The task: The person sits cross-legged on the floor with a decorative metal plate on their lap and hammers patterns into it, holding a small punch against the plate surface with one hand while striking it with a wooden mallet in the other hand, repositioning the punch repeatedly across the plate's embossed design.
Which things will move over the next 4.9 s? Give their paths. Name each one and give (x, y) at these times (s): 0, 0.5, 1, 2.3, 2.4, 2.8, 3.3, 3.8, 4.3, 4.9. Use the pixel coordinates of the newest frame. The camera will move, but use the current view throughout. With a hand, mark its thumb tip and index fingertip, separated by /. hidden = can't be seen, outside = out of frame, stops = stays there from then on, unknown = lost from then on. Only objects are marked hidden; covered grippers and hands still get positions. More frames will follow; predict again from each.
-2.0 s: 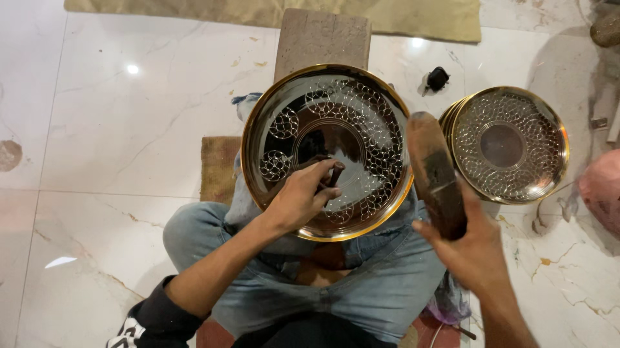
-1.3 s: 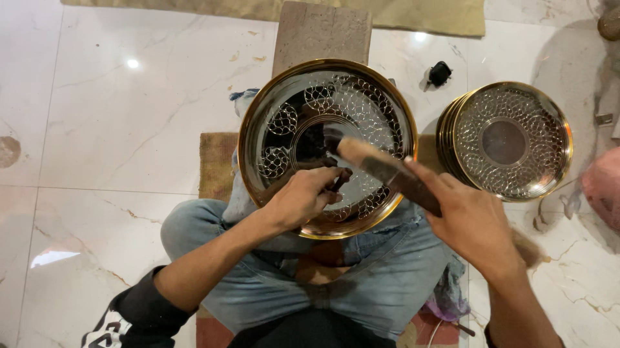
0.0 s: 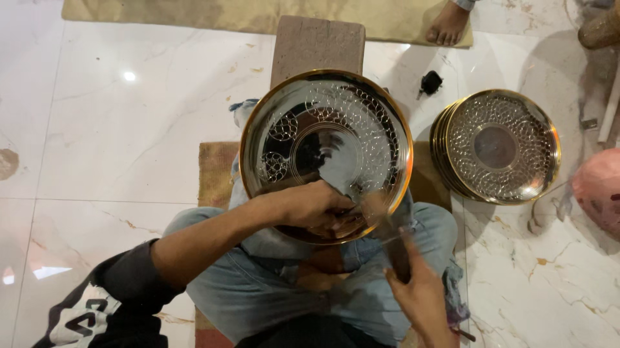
wooden mallet: (395, 251) (408, 266) (416, 195) (423, 253) (419, 254) (427, 208) (385, 146) (455, 177) (433, 235) (444, 230)
small metal punch: (350, 213) (339, 195) (288, 171) (376, 199) (375, 200) (358, 173) (317, 167) (357, 173) (370, 191) (361, 188)
left hand: (335, 227)/(352, 213) (338, 203)/(352, 191) (308, 178)/(296, 159) (357, 208)/(384, 201) (357, 209)/(380, 204) (351, 186)/(368, 165) (329, 179)/(319, 167) (353, 189)/(366, 162) (355, 204)/(381, 190) (350, 200)/(373, 183)
right hand: (386, 260)/(422, 229) (382, 272)/(419, 247) (387, 206)/(422, 181) (396, 264)/(432, 239) (397, 261)/(435, 240) (418, 226)/(442, 173) (407, 171)/(379, 110) (432, 196)/(477, 150) (408, 253)/(436, 220) (410, 245)/(442, 207)

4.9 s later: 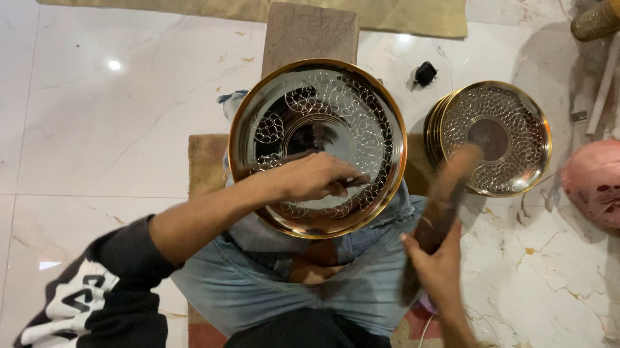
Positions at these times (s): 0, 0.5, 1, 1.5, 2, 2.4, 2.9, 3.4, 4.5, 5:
wooden mallet: (436, 222) (403, 162) (398, 158) (424, 193) (401, 251) (409, 229) (398, 153) (408, 192) (431, 177) (437, 196)
small metal punch: (355, 181) (315, 166) (325, 163) (344, 172) (361, 205) (357, 187) (317, 169) (298, 172) (335, 167) (350, 176)
left hand: (344, 193)/(367, 176) (322, 178)/(319, 162) (333, 176)/(330, 152) (341, 186)/(351, 162) (343, 212)/(369, 206) (339, 199)/(363, 185) (324, 183)/(323, 162) (309, 178)/(303, 165) (343, 183)/(341, 156) (347, 190)/(359, 166)
right hand: (402, 237)/(435, 199) (414, 191)/(380, 129) (399, 192)/(403, 127) (417, 204)/(433, 156) (391, 253)/(424, 234) (398, 238)/(431, 205) (407, 185)/(388, 132) (409, 200)/(383, 149) (417, 187)/(434, 141) (425, 208)/(432, 155)

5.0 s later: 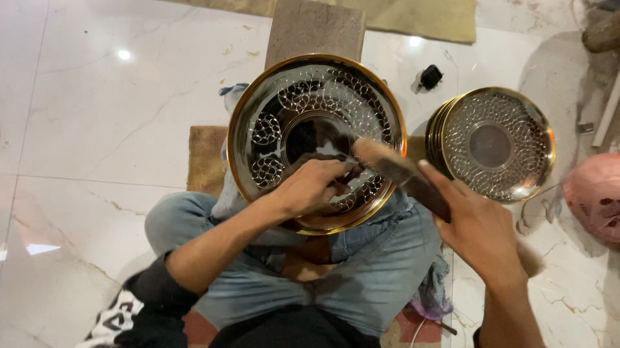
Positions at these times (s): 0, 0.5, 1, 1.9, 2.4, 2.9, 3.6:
wooden mallet: (436, 200) (424, 253) (470, 198) (400, 162) (433, 195) (429, 236) (429, 227)
small metal punch: (350, 175) (366, 206) (351, 180) (327, 167) (337, 175) (359, 199) (346, 191)
left hand: (346, 189)/(359, 166) (348, 215)/(373, 209) (344, 198)/(360, 179) (336, 189)/(333, 162) (340, 188)/(345, 165) (348, 213)/(368, 200) (336, 205)/(357, 190)
right hand: (422, 211)/(433, 159) (397, 253)/(438, 236) (428, 214)/(472, 184) (396, 192)/(402, 130) (417, 198)/(424, 141) (407, 247)/(442, 220) (403, 243)/(435, 203)

